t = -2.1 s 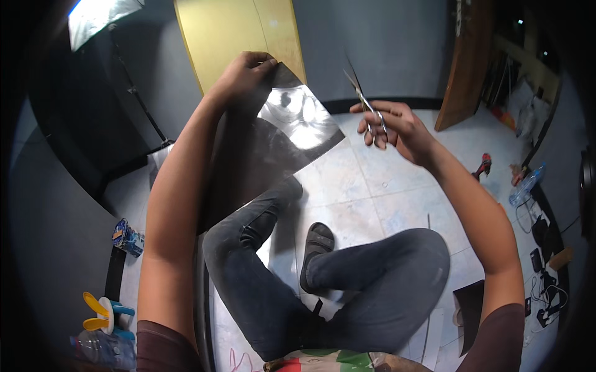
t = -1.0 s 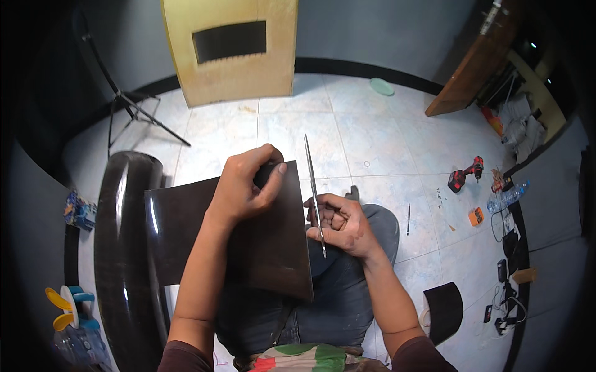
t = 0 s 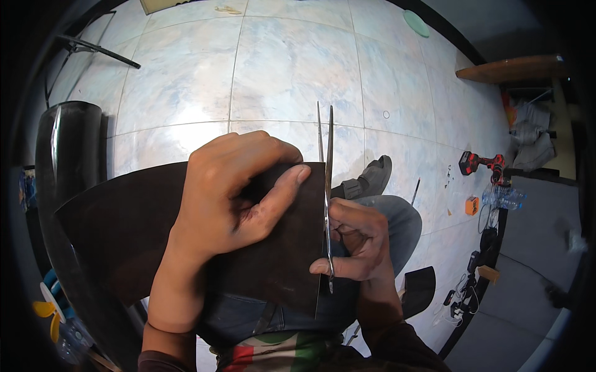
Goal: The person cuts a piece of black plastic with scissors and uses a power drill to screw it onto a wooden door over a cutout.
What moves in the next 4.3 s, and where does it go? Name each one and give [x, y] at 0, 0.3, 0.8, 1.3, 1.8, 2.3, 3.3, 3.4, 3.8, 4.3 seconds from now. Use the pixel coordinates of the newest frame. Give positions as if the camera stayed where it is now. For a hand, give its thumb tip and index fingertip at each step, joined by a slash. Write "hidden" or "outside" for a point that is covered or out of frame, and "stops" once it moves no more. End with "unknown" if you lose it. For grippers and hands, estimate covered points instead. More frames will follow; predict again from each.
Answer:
black plastic sheet: [210, 260] [164, 226] [169, 221] [170, 222] [170, 228] [175, 230] [168, 224] stops
metal scissors: [327, 195] [325, 197] [327, 198] [332, 202] [379, 194] [343, 209] [352, 209] [353, 209] [359, 211] [402, 132]
left hand: [297, 171]/[289, 164] [298, 171]/[290, 165] [304, 175]/[296, 170] [307, 182]/[299, 175] [310, 191]/[293, 183] [310, 205]/[293, 191] [300, 209]/[274, 187] [293, 214]/[261, 187] [298, 214]/[256, 165] [310, 217]/[263, 168]
right hand: [309, 270]/[313, 221] [310, 270]/[310, 210] [312, 272]/[313, 211] [320, 275]/[317, 227] [364, 266]/[361, 210] [347, 284]/[335, 220] [390, 284]/[359, 228] [396, 282]/[363, 226] [414, 261]/[384, 226] [403, 179]/[382, 154]

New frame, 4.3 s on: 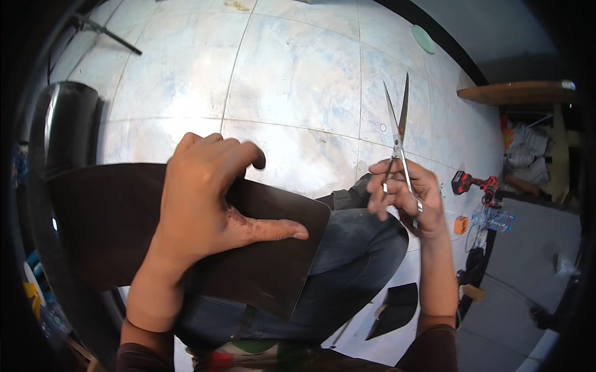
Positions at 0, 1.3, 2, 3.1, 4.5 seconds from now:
black plastic sheet: [149, 228] [211, 263] [204, 234] [211, 242] [207, 241]
metal scissors: [399, 147] [344, 177] [293, 184] [282, 199] [294, 202]
left hand: [295, 229]/[249, 174] [295, 158]/[281, 154] [280, 139]/[268, 143] [277, 152]/[266, 155] [278, 158]/[268, 160]
right hand: [395, 195]/[376, 168] [291, 195]/[319, 169] [263, 234]/[273, 203] [255, 259]/[264, 211] [279, 272]/[279, 217]

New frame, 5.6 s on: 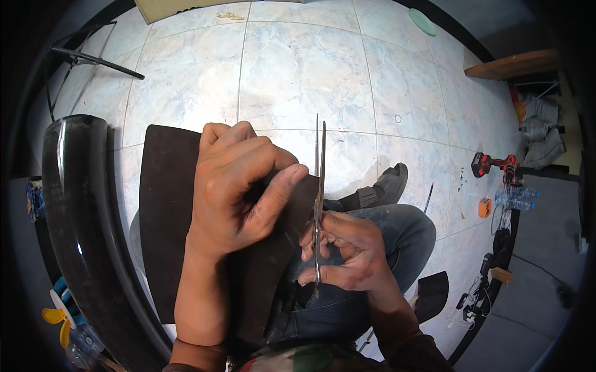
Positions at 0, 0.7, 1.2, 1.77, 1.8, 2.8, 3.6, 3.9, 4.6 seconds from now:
black plastic sheet: [237, 260] [236, 262] [204, 223] [205, 223] [206, 222] [213, 222] [233, 244] [187, 246] [198, 232]
metal scissors: [319, 205] [343, 197] [357, 192] [366, 189] [366, 189] [373, 181] [409, 138] [400, 141] [373, 168]
left hand: [300, 170]/[285, 175] [291, 174]/[259, 131] [321, 216]/[288, 208] [320, 214]/[294, 228] [320, 214]/[294, 228] [319, 221]/[304, 230] [289, 156]/[285, 146] [280, 137]/[265, 138] [138, 99]/[134, 87]
right hand: [300, 282]/[300, 233] [355, 262]/[338, 210] [393, 242]/[361, 206] [418, 239]/[384, 199] [417, 240]/[383, 200] [402, 230]/[373, 191] [398, 143]/[394, 135] [384, 155]/[385, 145] [348, 207]/[348, 176]

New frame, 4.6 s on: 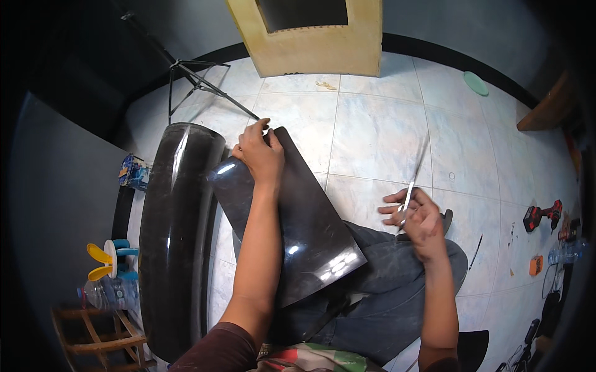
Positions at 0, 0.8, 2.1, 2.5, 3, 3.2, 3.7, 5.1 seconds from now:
black plastic sheet: [289, 228] [265, 205] [272, 213] stops
metal scissors: [410, 191] [400, 256] [364, 235] [365, 238] [368, 237] stops
left hand: [271, 131]/[269, 122] [341, 225]/[337, 213] [353, 217]/[335, 205] [346, 219]/[337, 202] [346, 220]/[333, 206] [347, 221]/[332, 207] stops
right hand: [392, 213]/[396, 197] [368, 283]/[385, 266] [339, 272]/[352, 240] [338, 274]/[352, 238] [339, 275]/[354, 237] [340, 279]/[355, 242] [338, 279]/[352, 248] [345, 283]/[359, 258]

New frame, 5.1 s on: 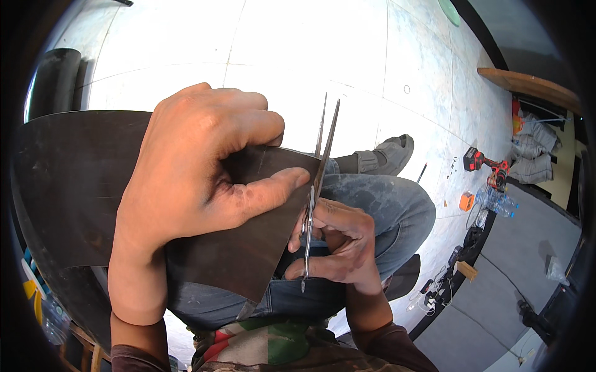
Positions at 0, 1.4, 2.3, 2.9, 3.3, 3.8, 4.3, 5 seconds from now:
black plastic sheet: [112, 195] [109, 196] [105, 195] [113, 194] [109, 195] [106, 192] [103, 189] [104, 186]
metal scissors: [314, 191] [318, 191] [341, 179] [345, 180] [332, 177] [337, 175] stops
left hand: [283, 183]/[242, 153] [278, 182]/[240, 154] [283, 173]/[251, 50] [271, 195]/[242, 130] [292, 190]/[230, 87] [289, 192]/[215, 46] [289, 201]/[216, 42] [291, 197]/[219, 38]
right hand: [283, 281]/[295, 229] [295, 281]/[297, 218] [376, 246]/[353, 204] [367, 251]/[337, 189] [366, 250]/[332, 191] [383, 244]/[348, 194] [395, 241]/[356, 190] [402, 249]/[350, 183]

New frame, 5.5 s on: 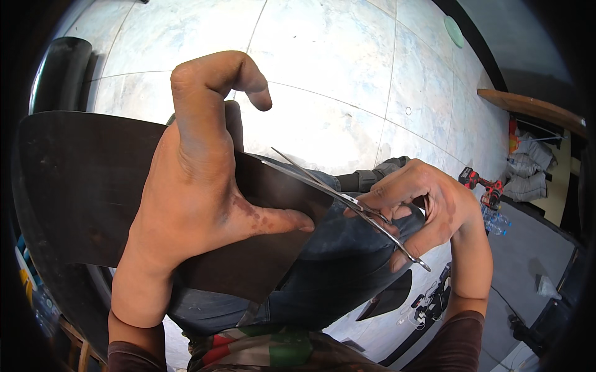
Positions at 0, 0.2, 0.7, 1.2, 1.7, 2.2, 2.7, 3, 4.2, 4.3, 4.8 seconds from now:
black plastic sheet: [126, 197] [124, 196] [122, 199] [95, 247] [155, 243] [123, 218] [172, 230] [171, 230] [174, 243] stops
metal scissors: [346, 200] [346, 200] [392, 137] [406, 185] [297, 174] [272, 156] [263, 157] [257, 152] [259, 156] stops
left hand: [302, 221]/[253, 66] [302, 221]/[254, 67] [293, 223]/[285, 97] [247, 129]/[197, 111] [92, 101]/[71, 93] [239, 134]/[222, 119] [239, 104]/[223, 101] [240, 108]/[224, 107] [233, 115]/[217, 114] [235, 116]/[220, 113] [239, 117]/[221, 115]
right hand: [402, 274]/[358, 212] [402, 273]/[360, 213] [396, 199]/[377, 162] [363, 212]/[375, 179] [254, 217]/[272, 184] [249, 190]/[259, 158] [233, 209]/[244, 156] [224, 217]/[236, 141] [229, 237]/[237, 156] [229, 236]/[236, 156] [236, 242]/[246, 149]

